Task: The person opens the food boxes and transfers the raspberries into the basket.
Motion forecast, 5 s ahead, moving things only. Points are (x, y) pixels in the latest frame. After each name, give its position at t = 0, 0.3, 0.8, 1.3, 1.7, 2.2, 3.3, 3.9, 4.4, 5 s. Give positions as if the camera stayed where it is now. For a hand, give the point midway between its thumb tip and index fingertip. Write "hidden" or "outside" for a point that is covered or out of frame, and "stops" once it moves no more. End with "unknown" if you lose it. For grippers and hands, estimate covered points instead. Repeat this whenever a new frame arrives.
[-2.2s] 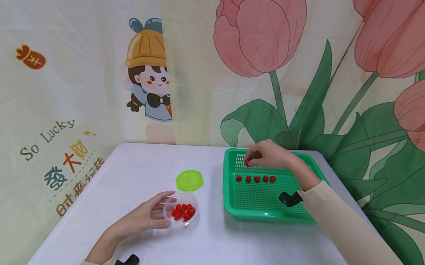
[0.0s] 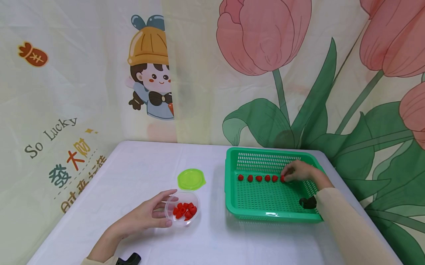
right hand: (271, 176) (271, 177) (270, 174) (247, 162) (213, 174) (185, 192) (179, 205) (179, 209) (179, 210) (179, 205)

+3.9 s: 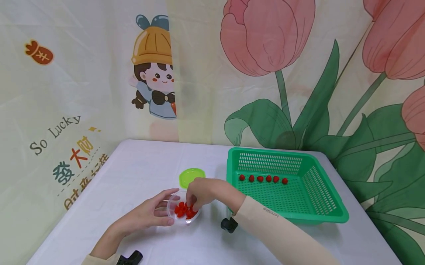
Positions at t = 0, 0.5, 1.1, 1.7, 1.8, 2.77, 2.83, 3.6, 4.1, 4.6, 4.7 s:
red raspberry: (193, 210) (192, 210) (192, 205) (200, 193) (204, 189) (273, 161) (276, 163) (291, 173) (291, 178) stops
right hand: (181, 208) (181, 209) (181, 204) (189, 191) (193, 187) (261, 160) (264, 160) (279, 170) (278, 174) stops

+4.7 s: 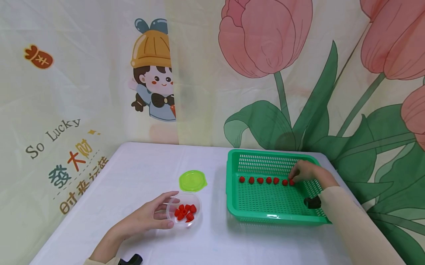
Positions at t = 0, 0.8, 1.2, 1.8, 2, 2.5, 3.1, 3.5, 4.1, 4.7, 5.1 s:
right hand: (279, 178) (280, 178) (278, 171) (243, 169) (228, 175) (194, 191) (180, 201) (177, 204) (175, 206) (172, 212) (171, 213)

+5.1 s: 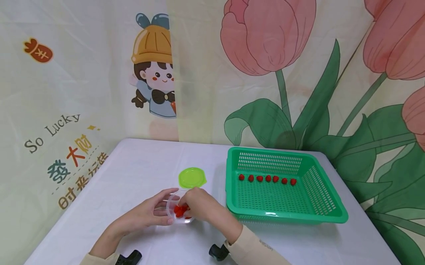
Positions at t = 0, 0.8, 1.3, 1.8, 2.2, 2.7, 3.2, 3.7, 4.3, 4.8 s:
red raspberry: (180, 213) (181, 214) (180, 214) (180, 213) (195, 200) (220, 181) (240, 177) (241, 185) (239, 193) (239, 197)
right hand: (171, 210) (171, 212) (170, 214) (171, 212) (184, 200) (207, 181) (227, 175) (229, 183) (227, 190) (226, 194)

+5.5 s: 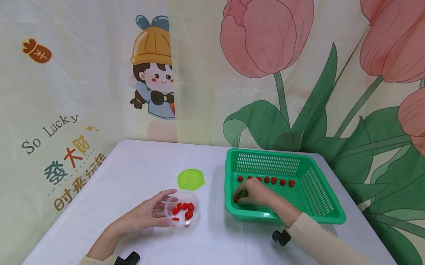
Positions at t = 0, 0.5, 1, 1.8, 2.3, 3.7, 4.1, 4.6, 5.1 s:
red raspberry: (189, 215) (189, 215) (189, 215) (189, 215) (189, 215) (189, 215) (188, 215) (186, 213) (192, 201)
right hand: (225, 197) (225, 187) (210, 186) (181, 200) (179, 203) (175, 212) (175, 213) (175, 213) (181, 201)

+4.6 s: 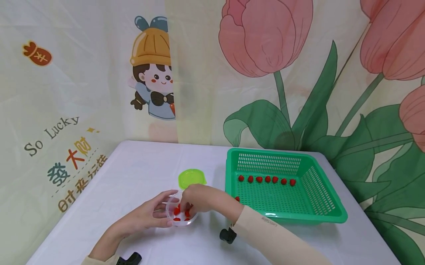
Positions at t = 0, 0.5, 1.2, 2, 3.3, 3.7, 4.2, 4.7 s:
red raspberry: (187, 213) (193, 201) (238, 182) (247, 194) (245, 198) stops
right hand: (176, 213) (183, 202) (226, 183) (234, 193) (232, 197) (233, 196) (227, 185) (205, 184)

